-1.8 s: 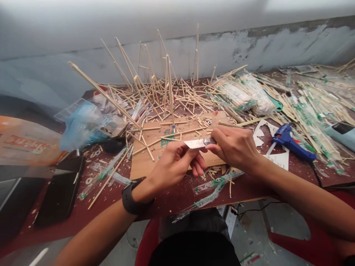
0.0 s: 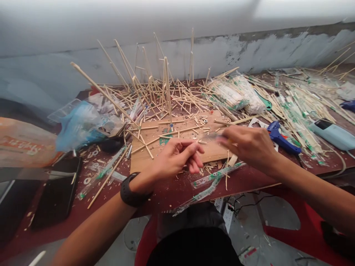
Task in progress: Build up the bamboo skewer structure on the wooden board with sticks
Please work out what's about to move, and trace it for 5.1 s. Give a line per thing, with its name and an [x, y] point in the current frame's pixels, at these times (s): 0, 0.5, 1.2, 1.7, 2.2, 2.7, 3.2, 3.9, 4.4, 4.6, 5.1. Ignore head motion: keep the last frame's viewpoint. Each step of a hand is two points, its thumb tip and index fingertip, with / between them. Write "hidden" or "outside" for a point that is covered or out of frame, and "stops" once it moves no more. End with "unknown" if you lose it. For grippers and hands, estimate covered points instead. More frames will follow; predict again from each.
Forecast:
yellow utility knife: [221, 137] [219, 147] [239, 113] [211, 148] [224, 128] [209, 139] [207, 135] [214, 136] [207, 138] [206, 139] [207, 133]
short whittled bamboo piece: [197, 143] [206, 152] [203, 153] [199, 153] [195, 143] [193, 143] [193, 143] [198, 142] [196, 144] [195, 144] [192, 140]
left hand: [209, 150]/[205, 157] [215, 152]/[209, 159] [209, 153]/[208, 158] [206, 149]/[205, 162] [202, 145]/[201, 153] [201, 141]/[200, 154] [200, 138]/[203, 150] [207, 143]/[204, 155] [207, 140]/[201, 152] [207, 140]/[200, 155] [202, 138]/[201, 148]
right hand: [227, 131]/[236, 135] [216, 150]/[221, 153] [233, 119]/[238, 130] [208, 153]/[214, 156] [224, 127]/[233, 134] [203, 142]/[213, 147] [206, 134]/[216, 136] [200, 139]/[204, 141] [201, 144]/[210, 145] [200, 145]/[208, 146] [200, 139]/[211, 134]

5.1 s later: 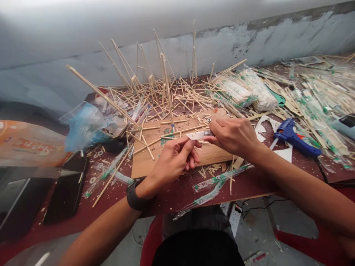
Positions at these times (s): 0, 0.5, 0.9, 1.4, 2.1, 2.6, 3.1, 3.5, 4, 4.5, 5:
yellow utility knife: [210, 133] [242, 89] [211, 136] [209, 139] [212, 134] [213, 136] [213, 136] [220, 123] [209, 140] [240, 103] [210, 139]
short whittled bamboo piece: [192, 141] [185, 138] [193, 142] [194, 149] [195, 143] [195, 142] [197, 145] [194, 140] [195, 147] [190, 137] [195, 145]
left hand: [202, 139]/[202, 149] [195, 138]/[195, 148] [203, 141]/[204, 151] [206, 146]/[200, 162] [203, 142]/[204, 153] [206, 143]/[207, 152] [205, 144]/[206, 157] [203, 143]/[203, 152] [205, 146]/[205, 156] [200, 141]/[200, 149] [206, 144]/[204, 156]
right hand: [201, 140]/[214, 133] [227, 103]/[243, 112] [202, 143]/[214, 141] [202, 148]/[212, 144] [206, 136]/[216, 132] [205, 145]/[216, 141] [204, 144]/[216, 139] [218, 127]/[226, 130] [203, 145]/[214, 144] [225, 111]/[235, 120] [203, 145]/[213, 143]

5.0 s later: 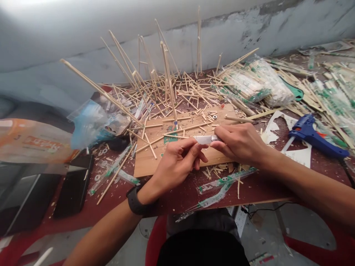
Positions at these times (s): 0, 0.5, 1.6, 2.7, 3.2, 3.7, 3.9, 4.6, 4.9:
yellow utility knife: [216, 138] [240, 108] [219, 130] [240, 109] [223, 155] [218, 141] [216, 141] [216, 133] [229, 122]
short whittled bamboo piece: [199, 145] [195, 136] [196, 135] [204, 142] [208, 147] [200, 149] [199, 149] [196, 140] [195, 137]
left hand: [212, 144]/[209, 156] [204, 140]/[204, 146] [198, 138]/[202, 145] [214, 148]/[214, 158] [206, 153]/[209, 158] [204, 149]/[209, 160] [206, 148]/[213, 159] [201, 141]/[206, 151] [199, 139]/[205, 148]
right hand: [208, 145]/[219, 142] [229, 114]/[239, 121] [209, 131]/[225, 129] [226, 117]/[233, 122] [213, 144]/[212, 149] [210, 149]/[217, 142] [208, 149]/[217, 145] [209, 134]/[221, 132] [221, 127]/[230, 128]

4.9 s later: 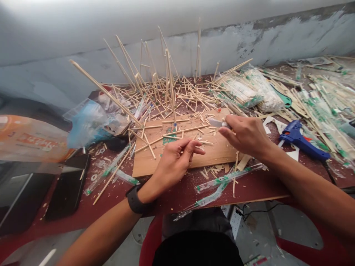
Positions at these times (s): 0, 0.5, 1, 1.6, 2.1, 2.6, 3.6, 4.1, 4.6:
yellow utility knife: [226, 125] [214, 143] [241, 109] [223, 158] [215, 141] [214, 143] [242, 110] [216, 142] [230, 119]
short whittled bamboo piece: [195, 138] [197, 150] [198, 142] [207, 150] [197, 145] [198, 148] [199, 141] [199, 148] [206, 146]
left hand: [198, 140]/[203, 148] [212, 147]/[210, 163] [209, 144]/[209, 157] [205, 152]/[210, 153] [199, 146]/[204, 155] [210, 146]/[209, 159] [203, 145]/[206, 152] [210, 147]/[210, 159] [214, 148]/[212, 159]
right hand: [219, 128]/[227, 131] [207, 150]/[215, 145] [225, 116]/[234, 122] [211, 147]/[208, 150] [208, 152]/[216, 145] [206, 149]/[214, 146] [226, 118]/[236, 124] [208, 150]/[216, 144] [219, 126]/[228, 129]

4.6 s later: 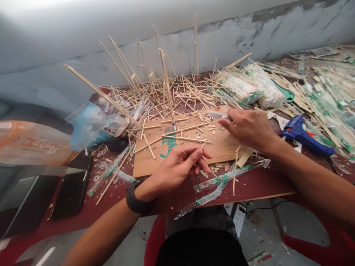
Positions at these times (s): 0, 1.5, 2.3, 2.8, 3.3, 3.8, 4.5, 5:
yellow utility knife: [227, 117] [214, 142] [226, 122] [235, 127] stops
short whittled bamboo piece: [203, 146] [199, 152] [200, 148] [204, 151] [206, 156] hidden hidden hidden
left hand: [210, 147]/[210, 158] [211, 151]/[214, 162] [198, 150]/[199, 163] [202, 155]/[208, 158] [203, 159]/[205, 163] [206, 169]/[209, 170] [208, 173]/[208, 174] [210, 174]/[212, 175]
right hand: [216, 125]/[226, 127] [207, 151]/[217, 145] [214, 127]/[215, 125] [213, 147]/[212, 152] unknown

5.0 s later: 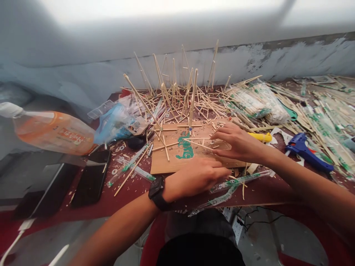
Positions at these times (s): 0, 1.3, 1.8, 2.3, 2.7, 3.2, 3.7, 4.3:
blue hot glue gun: [304, 149] hidden [303, 145] [308, 142] [315, 138] [267, 124] [261, 138] [257, 141]
short whittled bamboo piece: hidden [226, 159] [227, 160] [223, 155] [217, 148] [208, 143] [211, 142] [212, 144]
bamboo skewer stick: [202, 146] [216, 151] stops
left hand: [225, 176]/[225, 178] [219, 161]/[221, 162] [220, 162]/[221, 164] [220, 157]/[221, 162] [216, 150]/[218, 155] [207, 144]/[211, 143] [206, 143]/[211, 142] [208, 147]/[210, 141]

